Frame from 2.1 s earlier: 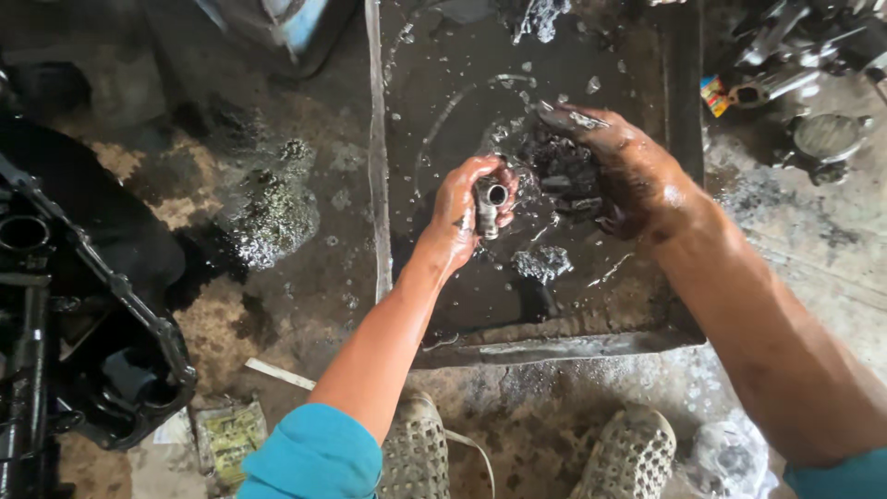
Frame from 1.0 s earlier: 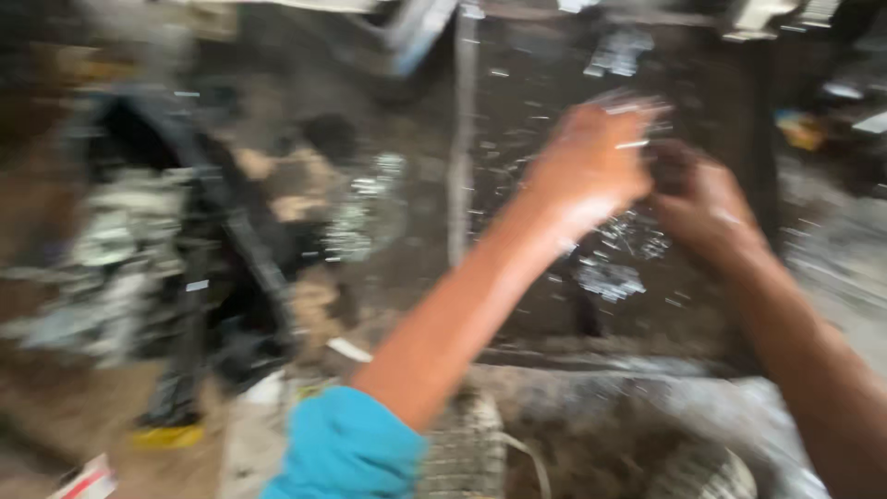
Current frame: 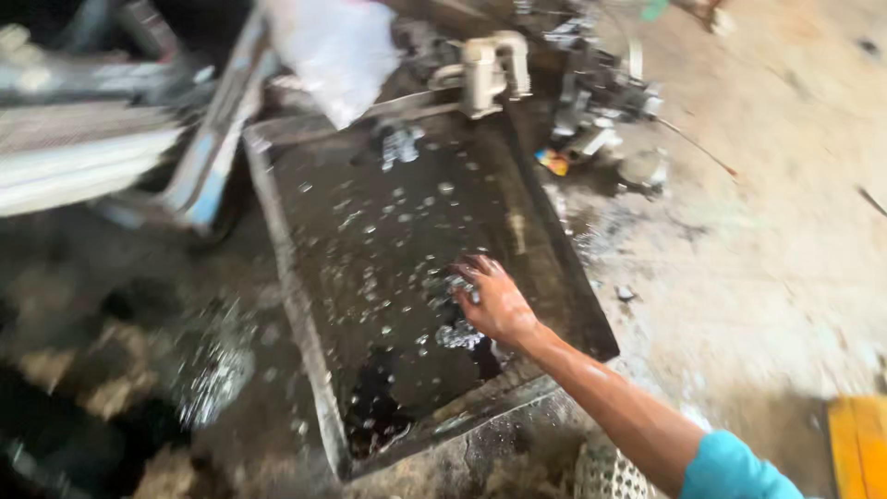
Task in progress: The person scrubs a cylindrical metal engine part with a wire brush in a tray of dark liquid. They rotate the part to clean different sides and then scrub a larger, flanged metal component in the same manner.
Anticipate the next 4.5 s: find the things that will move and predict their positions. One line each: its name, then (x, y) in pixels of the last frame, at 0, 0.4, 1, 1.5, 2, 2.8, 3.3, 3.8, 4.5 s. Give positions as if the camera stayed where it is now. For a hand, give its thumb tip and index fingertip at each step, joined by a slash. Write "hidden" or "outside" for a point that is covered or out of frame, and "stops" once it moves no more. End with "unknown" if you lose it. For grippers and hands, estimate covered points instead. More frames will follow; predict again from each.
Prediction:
flanged metal housing: (593, 141) (593, 141) (634, 146) (500, 257) (410, 294) (441, 307) (450, 310) (438, 311) (442, 315)
dark wire scrubbing pad: (457, 291) (507, 290) (507, 290) (488, 285) (466, 280) (481, 280) stops
flat metal scraper blade: (517, 227) (517, 227) (517, 227) (517, 227) (517, 227) (512, 234) (525, 261) (495, 278) (476, 284)
left hand: (343, 341)/(347, 343) (402, 367)/(397, 364) (448, 353)/(444, 341) (546, 259)/(506, 206) (449, 305)/(409, 256) (476, 317)/(443, 272) (473, 324)/(450, 275) (466, 323)/(439, 278) (469, 326)/(442, 283)
right hand: (461, 288)/(459, 260) (624, 190)/(639, 175) (622, 152)/(654, 127) (523, 306)/(521, 216) (459, 310)/(455, 269) (523, 244)/(531, 230) (538, 260)/(531, 259) (503, 268)/(494, 264) (467, 274)/(466, 277)

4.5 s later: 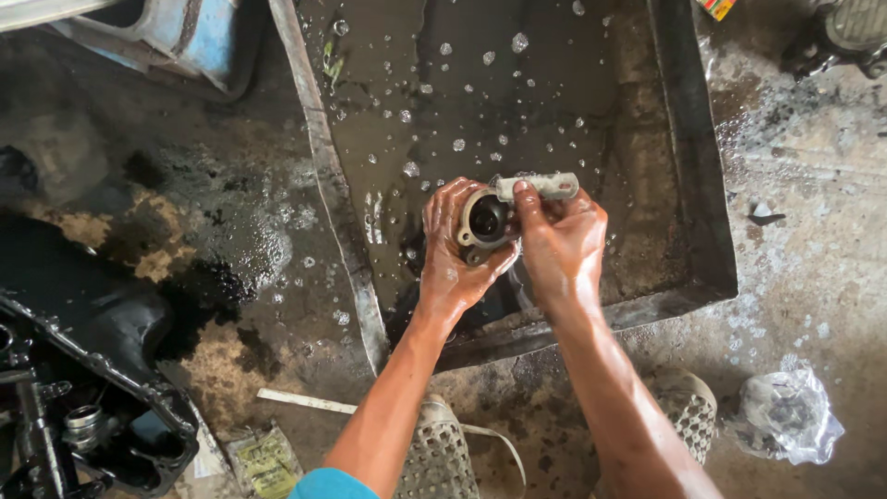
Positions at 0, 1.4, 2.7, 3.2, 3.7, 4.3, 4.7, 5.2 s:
flanged metal housing: (485, 225) (480, 221) (478, 194) (468, 202) (469, 203) (486, 202) (455, 240) (443, 216)
flat metal scraper blade: (536, 186) (524, 179) (514, 212) (543, 192) (508, 196) (504, 159) (547, 198) (489, 234)
left hand: (515, 251)/(485, 193) (505, 246)/(494, 182) (505, 222)/(477, 163) (498, 228)/(468, 170) (495, 233)/(475, 178) (502, 233)/(480, 172) (428, 204)/(454, 195) (437, 194)/(439, 173)
right hand: (521, 187)/(521, 189) (502, 185)/(504, 186) (494, 209)/(500, 212) (520, 195)/(518, 194) (530, 220)/(508, 181) (509, 167)/(498, 156) (543, 216)/(536, 206) (477, 249)/(478, 232)

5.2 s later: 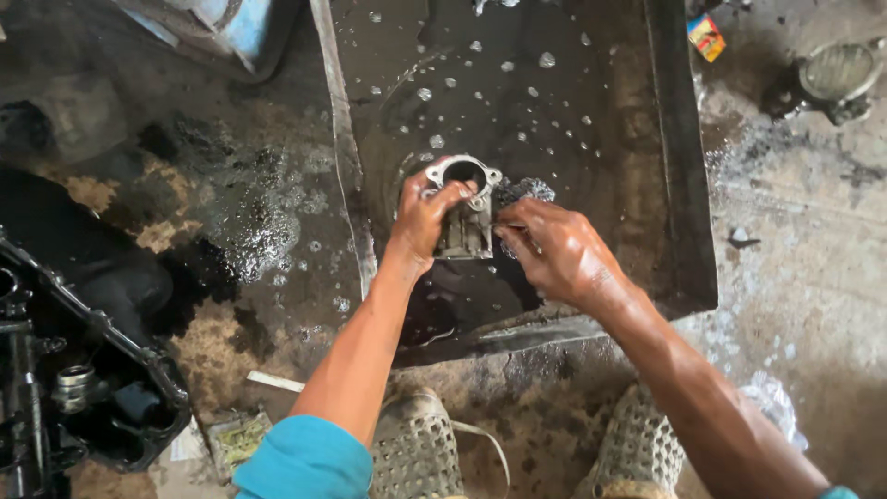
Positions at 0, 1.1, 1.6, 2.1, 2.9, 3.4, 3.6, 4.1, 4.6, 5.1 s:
flanged metal housing: (463, 205) (469, 212) (470, 210) (482, 209) (491, 211) (461, 182) (455, 190) (454, 183) (451, 190) (472, 170)
dark wire scrubbing pad: (524, 205) (524, 205) (524, 205) (524, 205) (524, 205) (524, 205) (544, 206) (549, 223) (563, 154) (546, 213)
flat metal scraper blade: (510, 222) (518, 205) (525, 191) (591, 210) (594, 192) (607, 161) hidden hidden hidden hidden
left hand: (460, 184)/(461, 164) (466, 190)/(475, 180) (468, 189)/(464, 173) (448, 151)/(475, 173) (477, 172)/(455, 188) (416, 159)/(449, 158) (404, 165)/(446, 167) (407, 171)/(465, 169) (411, 164)/(459, 167) (441, 141)/(439, 159)
right hand: (501, 233)/(502, 218) (505, 222)/(512, 220) (509, 204)/(514, 208) (571, 215)/(566, 214) (577, 196)/(573, 194) (538, 213)/(560, 191) (527, 209)/(539, 165) (535, 185)/(535, 175) (557, 139)/(565, 133) (561, 179)/(556, 157)

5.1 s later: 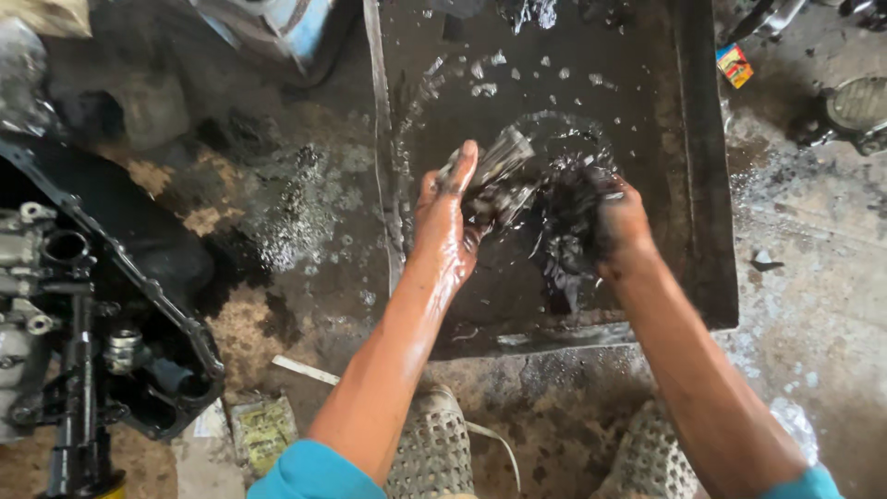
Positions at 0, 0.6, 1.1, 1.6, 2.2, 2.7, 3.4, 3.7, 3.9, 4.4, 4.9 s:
flanged metal housing: (495, 177) (471, 187) (496, 191) (503, 174) (507, 175) (513, 174) (523, 189) (514, 178) (530, 186) (546, 192) (562, 186)
dark wire scrubbing pad: (575, 208) (504, 162) (531, 163) (601, 177) (549, 155) (551, 154) (564, 128) (585, 162) (604, 167) (570, 212) (593, 199)
left hand: (469, 149)/(464, 167) (480, 174)/(466, 186) (526, 191)/(490, 193) (541, 213)/(479, 128) (498, 141)/(502, 149) (503, 142)/(503, 152) (497, 132)/(521, 151) (528, 186)/(482, 134) (552, 220)/(517, 150) (528, 229)/(551, 152) (543, 225)/(568, 153)
right hand: (576, 191)/(572, 171) (498, 177)/(517, 128) (522, 133)/(521, 134) (589, 175)/(588, 165) (533, 178)/(542, 145) (539, 173)/(538, 146) (556, 122)/(565, 124) (584, 184)/(574, 155) (598, 175)/(600, 146) (574, 250)/(558, 201) (604, 246)/(587, 197)

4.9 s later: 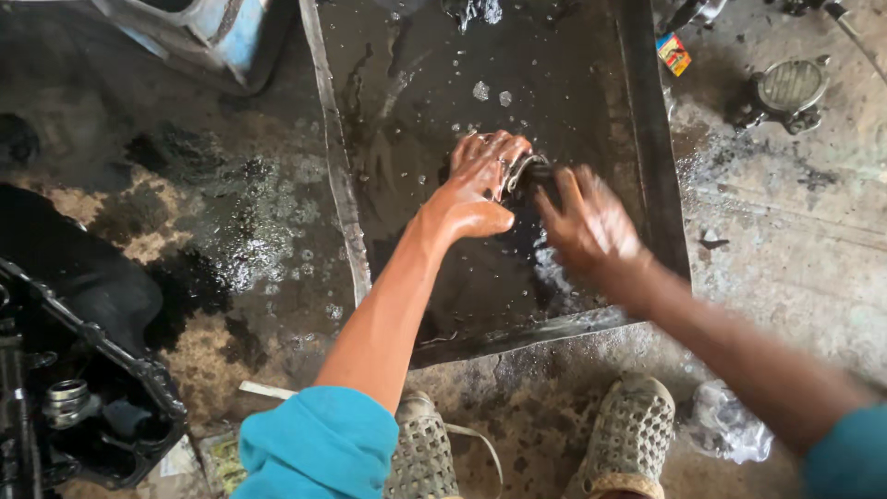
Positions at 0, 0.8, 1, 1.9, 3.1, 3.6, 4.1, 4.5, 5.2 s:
flanged metal housing: (516, 176) (510, 180) (510, 178) (514, 182) (497, 185) (466, 179) (477, 181) (481, 176) (483, 177)
dark wire scrubbing pad: (541, 184) (557, 181) (530, 174) (531, 168) (543, 168) (516, 179) (524, 170) (508, 165) (525, 184)
left hand: (501, 215)/(519, 143) (499, 221)/(504, 143) (506, 222)/(505, 147) (510, 226)/(502, 139) (488, 231)/(489, 157) (483, 215)/(459, 149) (485, 227)/(476, 148) (482, 221)/(470, 181) (498, 223)/(469, 135)
right hand: (560, 231)/(540, 185) (561, 179)/(573, 150) (541, 170)/(538, 159) (550, 195)/(531, 164) (558, 177)/(545, 152) (531, 217)/(507, 181) (545, 155)/(534, 133) (522, 197)/(500, 168) (548, 167)/(521, 160)

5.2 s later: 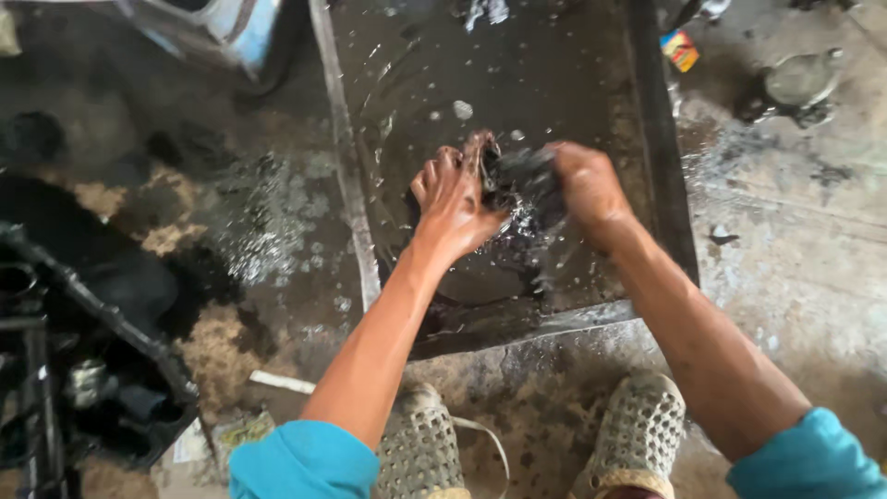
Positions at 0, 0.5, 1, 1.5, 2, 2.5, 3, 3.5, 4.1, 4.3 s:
flanged metal housing: (489, 173) (477, 171) (462, 182) (502, 179) (488, 175) (479, 173) (463, 182) (445, 179) (442, 165) (451, 150)
dark wire scrubbing pad: (531, 180) (532, 162) (493, 163) (538, 151) (549, 190) (508, 139) (502, 135) (476, 132) (531, 138) (492, 124)
left hand: (504, 218)/(476, 133) (486, 147)/(476, 129) (454, 154)/(456, 156) (496, 186)/(476, 164) (517, 176)/(470, 148) (498, 142)/(467, 146) (462, 141)/(443, 159) (432, 143)/(403, 149) (405, 124)/(438, 138) (421, 119)/(453, 129)
right hand: (553, 163)/(527, 157) (531, 202)/(521, 168) (473, 187)/(485, 152) (554, 136)/(551, 128) (556, 216)/(545, 167) (508, 128)/(499, 145) (512, 132)/(523, 136) (463, 158)/(459, 121) (506, 143)/(512, 106) (445, 164)/(455, 115)

